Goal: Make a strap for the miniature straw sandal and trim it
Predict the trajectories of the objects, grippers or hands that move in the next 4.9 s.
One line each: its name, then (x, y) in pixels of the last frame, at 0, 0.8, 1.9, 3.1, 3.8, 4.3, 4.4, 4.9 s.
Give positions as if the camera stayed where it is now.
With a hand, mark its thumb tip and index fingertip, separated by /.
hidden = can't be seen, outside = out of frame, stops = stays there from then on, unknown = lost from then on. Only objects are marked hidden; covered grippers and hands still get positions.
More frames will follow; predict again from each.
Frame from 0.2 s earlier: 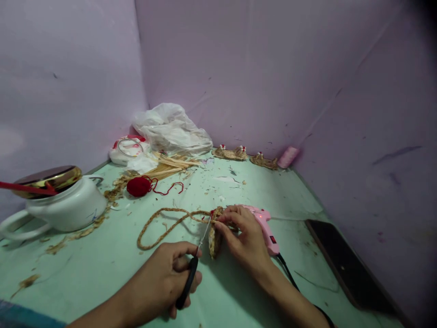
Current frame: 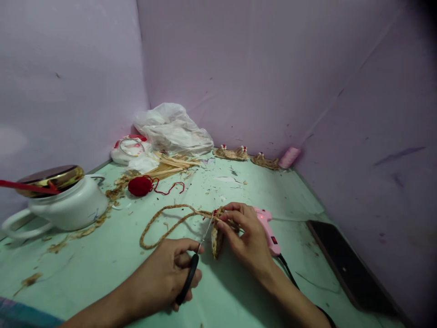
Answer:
miniature straw sandal with twine cord: (216, 237) (216, 236) (213, 235) (213, 234) (212, 233) (208, 232) (208, 232) (204, 236)
black-handled scissors: (195, 259) (197, 246) (196, 247) (195, 251) (167, 240) stops
left hand: (202, 277)/(204, 253) (193, 258)/(203, 256) (196, 261)/(193, 266) (194, 275)/(200, 269) (170, 196)/(174, 202) (177, 184)/(179, 186) (179, 186)/(181, 188) (202, 211)/(200, 213)
right hand: (223, 222)/(219, 221) (220, 227)/(214, 242) (218, 232)/(210, 250) (216, 227)/(213, 249) (218, 217)/(218, 231) (214, 212)/(212, 223) (213, 212)/(210, 222) (207, 218)/(199, 221)

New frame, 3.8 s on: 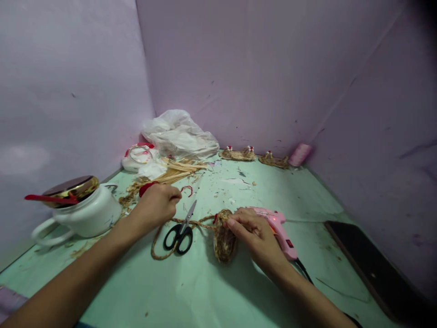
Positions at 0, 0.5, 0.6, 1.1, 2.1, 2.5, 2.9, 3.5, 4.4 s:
red yarn ball: (145, 189) (147, 189) (146, 189) (137, 192) (147, 192) (147, 193) (148, 193) (147, 194) (153, 193)
left hand: (180, 201)/(184, 206) (186, 188)/(188, 190) (188, 190)/(190, 193) (212, 216)/(211, 217) (213, 217)/(222, 214) (210, 215)/(213, 222) (211, 217)/(213, 225) (216, 213)/(214, 219) (220, 224)/(215, 235)
right hand: (229, 221)/(230, 235) (224, 216)/(223, 228) (224, 216)/(221, 227) (218, 222)/(210, 226) (221, 217)/(212, 219) (220, 217)/(213, 214) (226, 218)/(219, 219) (226, 229)/(215, 229) (227, 218)/(223, 223)

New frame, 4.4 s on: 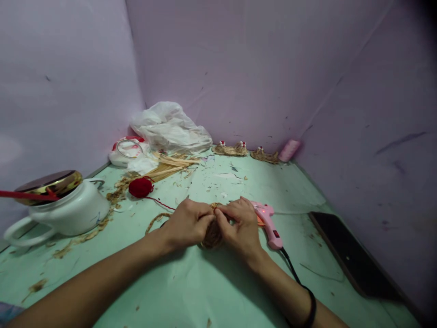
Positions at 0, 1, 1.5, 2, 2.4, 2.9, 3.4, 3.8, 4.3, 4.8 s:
left hand: (212, 218)/(207, 229) (216, 209)/(211, 213) (213, 203)/(203, 210) (211, 205)/(207, 211) (211, 210)/(208, 215) (212, 212)/(202, 211) (215, 211)/(213, 218) (207, 206)/(212, 211) (213, 207)/(216, 212) (211, 209)/(219, 210)
right hand: (219, 212)/(214, 217) (218, 207)/(214, 213) (227, 199)/(215, 204) (218, 212)/(216, 215) (216, 213)/(219, 223) (214, 212)/(214, 219) (217, 213)/(214, 212) (217, 210)/(215, 211) (217, 213)/(221, 213) (218, 214)/(224, 213)

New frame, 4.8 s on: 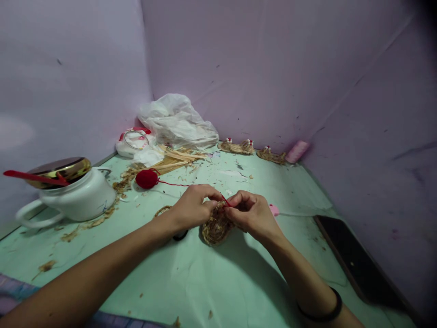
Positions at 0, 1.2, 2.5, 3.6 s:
left hand: (217, 204)/(224, 206) (212, 201)/(216, 203) (212, 212)/(206, 217) (217, 199)/(209, 206)
right hand: (224, 210)/(230, 209) (229, 204)/(224, 203) (232, 200)/(238, 202) (219, 206)/(216, 200)

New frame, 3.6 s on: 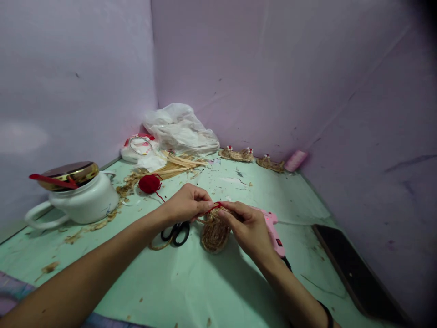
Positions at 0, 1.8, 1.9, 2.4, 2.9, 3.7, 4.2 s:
black-handled scissors: (176, 231) (133, 245) (129, 220) (205, 225) (209, 224) (207, 230) (206, 229)
left hand: (218, 206)/(210, 212) (136, 241)/(140, 227) (140, 228)/(149, 213) (215, 234)/(212, 226) (216, 239)/(218, 226) (206, 249)/(211, 247) (205, 248)/(211, 245)
right hand: (220, 212)/(217, 206) (236, 197)/(233, 200) (234, 197)/(232, 201) (226, 194)/(227, 198) (221, 199)/(217, 202) (221, 207)/(221, 219) (221, 209)/(226, 223)

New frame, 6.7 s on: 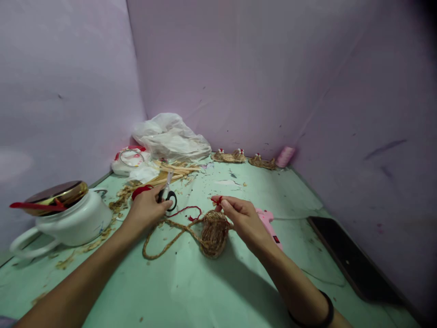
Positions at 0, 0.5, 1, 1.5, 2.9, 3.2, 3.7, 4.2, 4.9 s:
miniature straw sandal with twine cord: (214, 233) (214, 233) (213, 233) (215, 233) (214, 224) (216, 225) (218, 227) (219, 230) (221, 226)
black-handled scissors: (166, 194) (164, 199) (158, 206) stops
short red yarn piece: (216, 200) (201, 207) hidden hidden hidden hidden hidden hidden hidden
left hand: (172, 200)/(169, 193) (168, 205)/(163, 204) (200, 215)/(205, 217) (200, 216)/(205, 217) (203, 209)/(201, 206) (204, 209)/(203, 207) (205, 210)/(203, 208) (205, 211)/(203, 210) (204, 210)/(201, 211)
right hand: (220, 201)/(213, 208) (233, 217)/(226, 207) (233, 230)/(225, 226) (231, 231)/(226, 229) (222, 230)/(221, 207) (225, 230)/(221, 205) (226, 232)/(219, 214) (222, 228)/(216, 214) (218, 226)/(215, 218)

